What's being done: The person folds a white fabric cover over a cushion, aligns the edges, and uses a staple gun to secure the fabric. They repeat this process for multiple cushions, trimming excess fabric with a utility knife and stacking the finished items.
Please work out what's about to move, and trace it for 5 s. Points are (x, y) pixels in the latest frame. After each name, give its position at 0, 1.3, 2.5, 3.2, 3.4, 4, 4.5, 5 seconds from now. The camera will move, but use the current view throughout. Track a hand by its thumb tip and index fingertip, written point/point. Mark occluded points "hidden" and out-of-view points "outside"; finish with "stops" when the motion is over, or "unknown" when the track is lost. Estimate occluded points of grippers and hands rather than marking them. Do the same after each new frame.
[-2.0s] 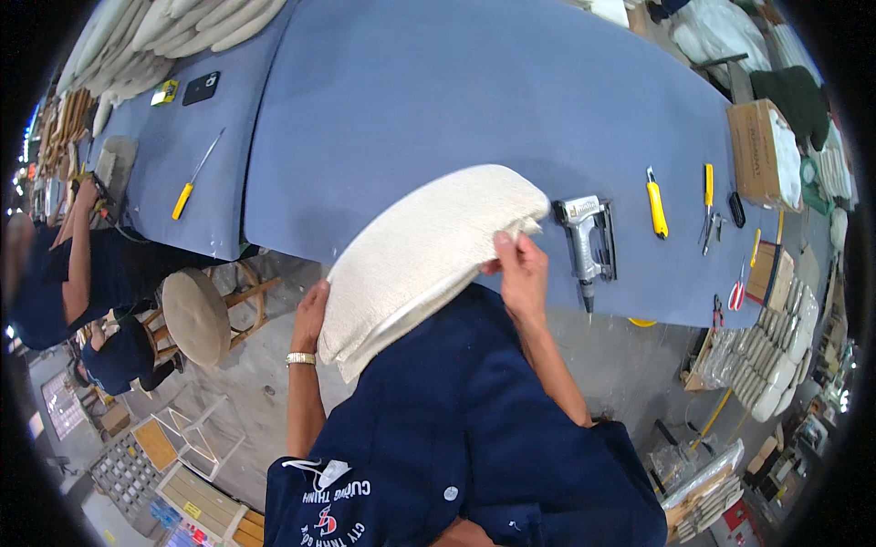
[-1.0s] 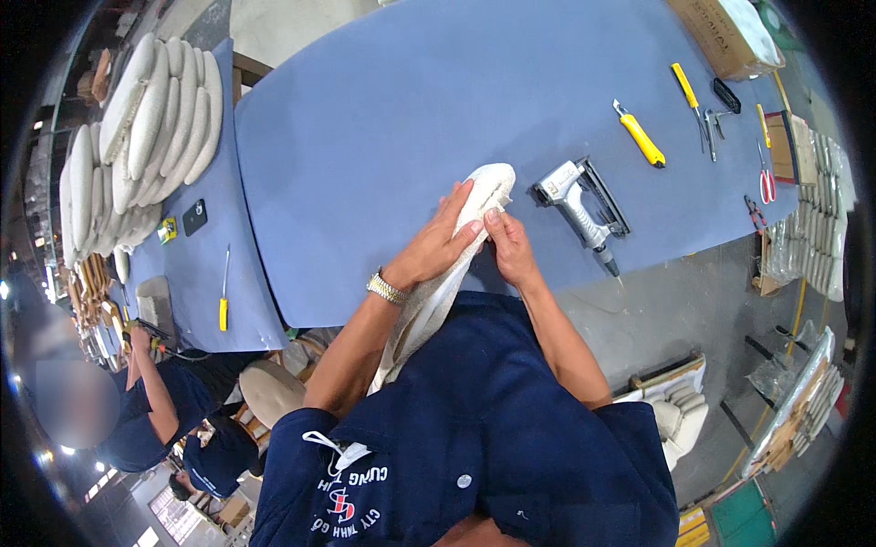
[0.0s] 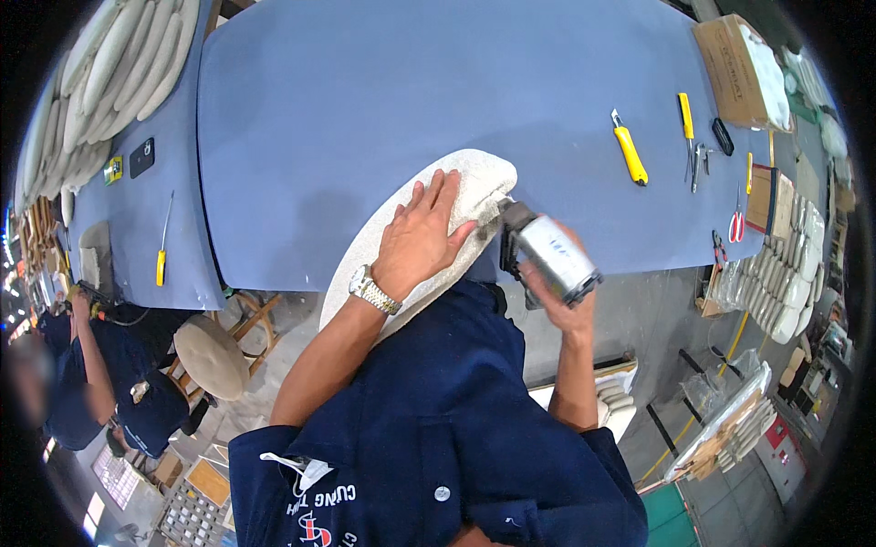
cream fabric-covered cushion: (418, 243) (416, 231) (417, 231) (412, 237) (410, 235) (409, 231) (417, 231) (394, 204)
silver pneumatic staple gun: (550, 253) (517, 265) (503, 267) (494, 273) (493, 277) (481, 275) (477, 287) (561, 209)
left hand: (467, 225)/(450, 172) (449, 236)/(454, 169) (437, 254)/(427, 189) (433, 252)/(426, 189) (430, 249)/(424, 186) (422, 247)/(423, 183) (431, 249)/(426, 186) (384, 197)/(363, 159)
right hand: (526, 270)/(544, 224) (497, 275)/(503, 230) (485, 279)/(491, 231) (477, 281)/(483, 235) (477, 285)/(483, 241) (467, 285)/(472, 243) (461, 301)/(466, 250) (542, 226)/(554, 193)

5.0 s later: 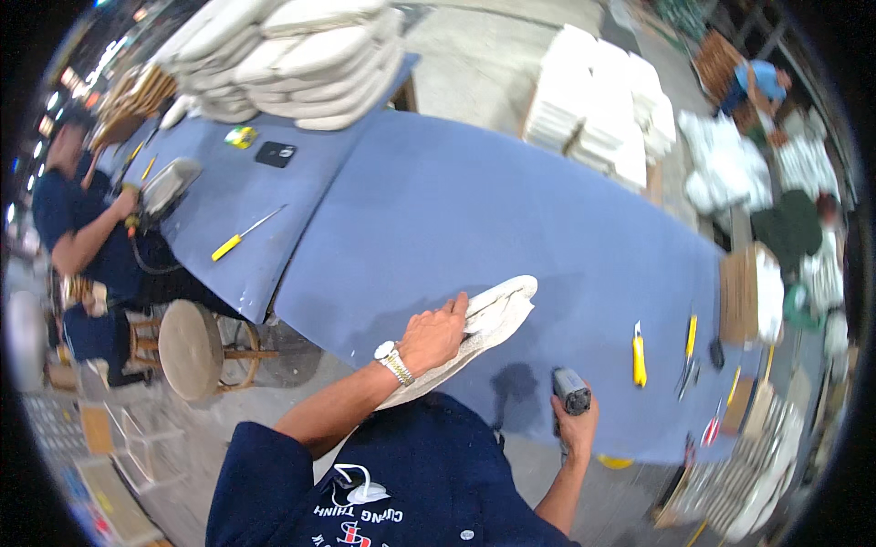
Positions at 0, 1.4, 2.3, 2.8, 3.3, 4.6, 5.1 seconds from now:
cream fabric-covered cushion: (463, 339) (468, 317) (469, 303) (474, 313) (480, 323) (478, 320) (492, 334)
silver pneumatic staple gun: (571, 394) (611, 373) (611, 373) (611, 373) (611, 373) (611, 373) (612, 364)
left hand: (459, 331)/(457, 296) (484, 312)/(471, 266) (484, 328)/(475, 276) (469, 359)/(467, 307) (480, 300)/(484, 290) (480, 312)/(479, 283) (486, 348)/(487, 298)
right hand: (553, 402)/(570, 380) (450, 455)/(459, 456) (491, 312)/(492, 322) (492, 281)/(517, 297) (499, 297)/(511, 312) (496, 308)/(477, 313) (603, 381)/(625, 375)

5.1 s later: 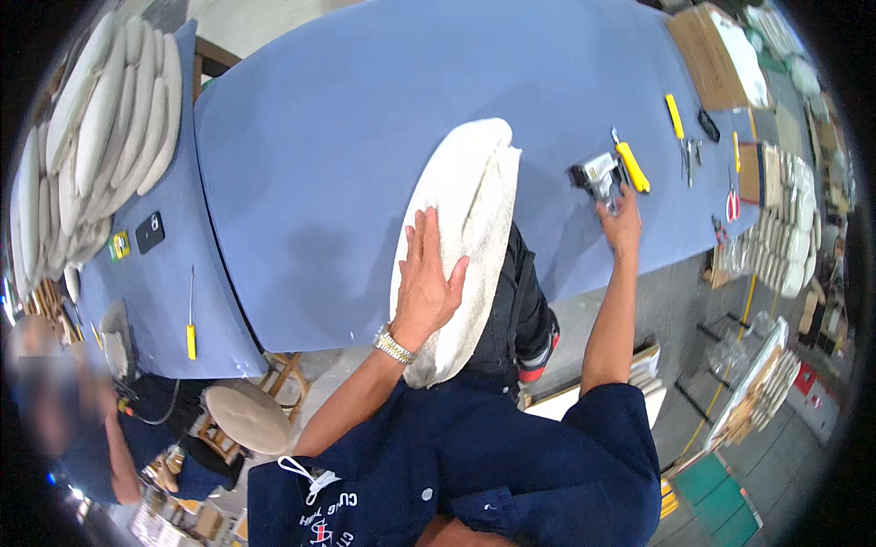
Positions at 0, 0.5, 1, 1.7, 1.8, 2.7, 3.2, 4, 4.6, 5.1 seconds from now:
cream fabric-covered cushion: (456, 246) (451, 248) (453, 251) (451, 252) (447, 247) (448, 257) (449, 252) (438, 241) (438, 244) (433, 248)
silver pneumatic staple gun: (600, 181) (590, 214) (514, 253) (505, 263) (501, 257) (548, 256) (519, 237) (485, 256) (487, 267) (472, 238)
left hand: (459, 263)/(425, 212) (455, 249)/(415, 203) (460, 263)/(424, 211) (459, 264)/(424, 210) (456, 257)/(420, 203) (488, 258)/(447, 202) (474, 267)/(423, 209) (446, 270)/(401, 222) (449, 271)/(405, 224) (444, 262)/(399, 215)
right hand: (599, 202)/(619, 185) (571, 225)/(580, 202) (514, 271)/(500, 225) (503, 284)/(487, 234) (498, 277)/(484, 227) (534, 273)/(528, 233) (510, 261)/(503, 224) (489, 284)/(464, 235) (488, 292)/(466, 248) (470, 265)/(458, 226)

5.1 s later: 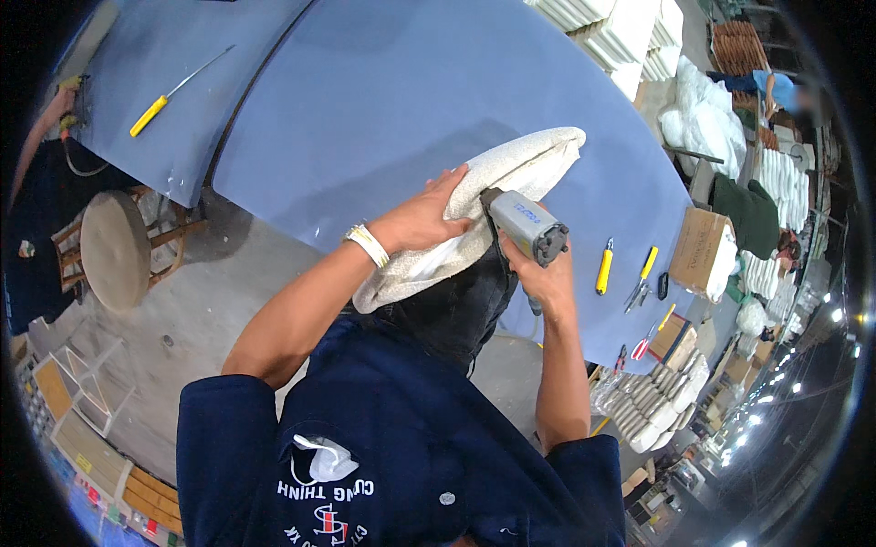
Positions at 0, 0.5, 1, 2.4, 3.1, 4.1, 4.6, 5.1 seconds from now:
silver pneumatic staple gun: (524, 226) (519, 239) (513, 251) (496, 265) (492, 280) (485, 282) (477, 295) (471, 288)
left hand: (473, 228)/(459, 169) (463, 224)/(453, 168) (458, 231)/(456, 173) (446, 251)/(442, 189) (446, 258)/(447, 190) (436, 267)/(434, 197) (427, 270)/(435, 199) (431, 272)/(437, 195)
right hand: (503, 243)/(512, 212) (499, 256)/(507, 222) (495, 267)/(507, 230) (480, 284)/(489, 239) (477, 299)/(482, 250) (468, 305)/(476, 255) (465, 310)/(472, 262) (456, 297)/(462, 259)

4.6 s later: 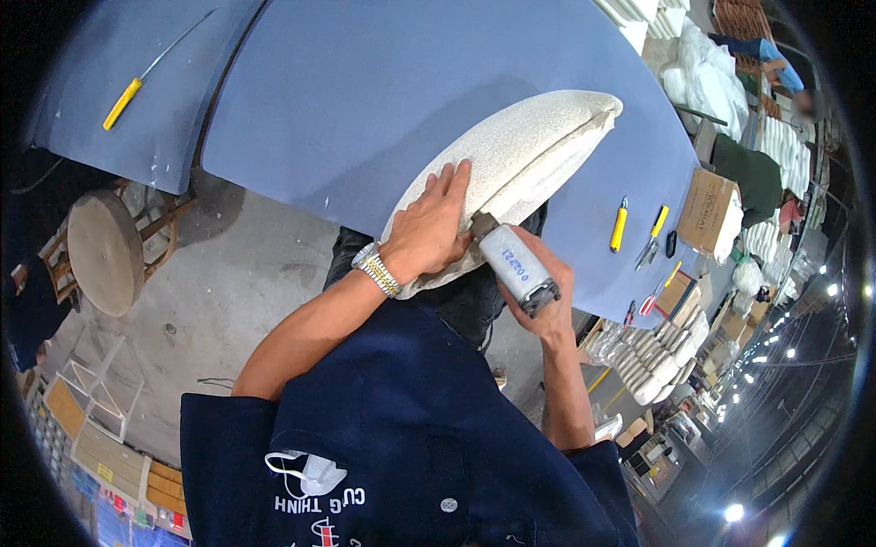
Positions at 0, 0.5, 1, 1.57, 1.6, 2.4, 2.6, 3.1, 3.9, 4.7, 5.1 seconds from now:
cream fabric-covered cushion: (500, 181) (494, 179) (494, 180) (502, 188) (502, 188) (497, 182) (496, 181) (496, 180) (496, 180) (496, 162) (493, 163)
silver pneumatic staple gun: (516, 264) (510, 258) (510, 262) (499, 284) (499, 284) (487, 275) (483, 288) (478, 294) (468, 295) (538, 281) (571, 228)
left hand: (456, 236)/(462, 159) (461, 239)/(464, 155) (453, 249)/(443, 174) (445, 255)/(445, 179) (445, 256)/(445, 179) (444, 261)/(421, 186) (434, 262)/(415, 190) (427, 264)/(421, 190) (432, 276)/(416, 196) (412, 261)/(398, 193) (425, 263)/(405, 199)
right hand: (503, 280)/(510, 230) (495, 267)/(500, 227) (492, 271)/(502, 231) (489, 296)/(492, 250) (489, 298)/(491, 251) (476, 285)/(483, 244) (471, 299)/(475, 255) (466, 307)/(470, 262) (457, 309)/(462, 264) (506, 294)/(535, 259) (553, 167)/(566, 163)

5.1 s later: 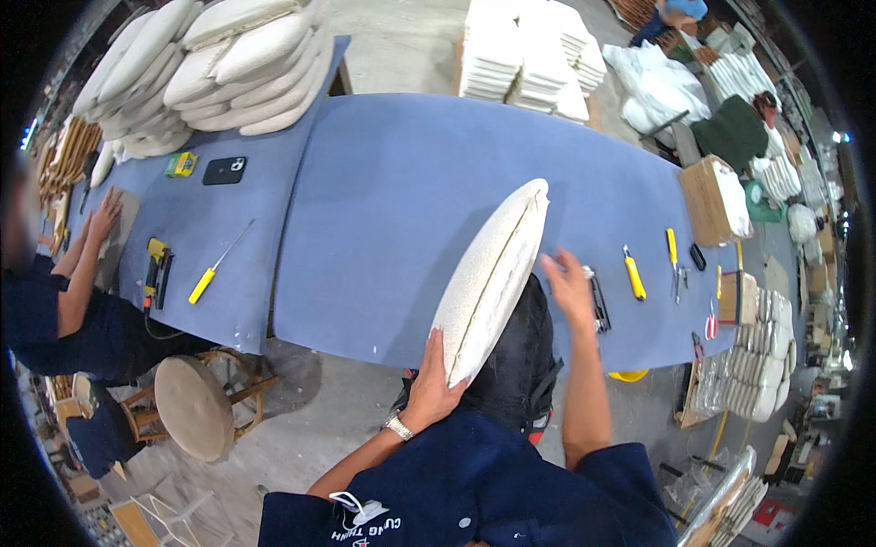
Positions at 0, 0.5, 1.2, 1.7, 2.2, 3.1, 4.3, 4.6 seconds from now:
cream fabric-covered cushion: (490, 280) (462, 238) (428, 255) (428, 248) (450, 281) (618, 132) (470, 281) (471, 280)
yellow utility knife: (634, 275) (634, 275) (634, 275) (634, 275) (634, 275) (626, 267) (501, 229) (506, 222)
left hand: (466, 377)/(434, 331) (392, 529)/(500, 416) (346, 325)/(351, 298) (437, 301)/(411, 275) (467, 348)/(444, 312) (673, 207)/(684, 194) (460, 187)/(458, 196) (463, 184)/(459, 195)
right hand: (542, 261)/(558, 252) (467, 231)/(481, 187) (435, 288)/(419, 289) (478, 287)/(488, 258) (532, 296)/(533, 278) (624, 269)/(624, 263) (483, 210)/(491, 206) (486, 208)/(492, 201)

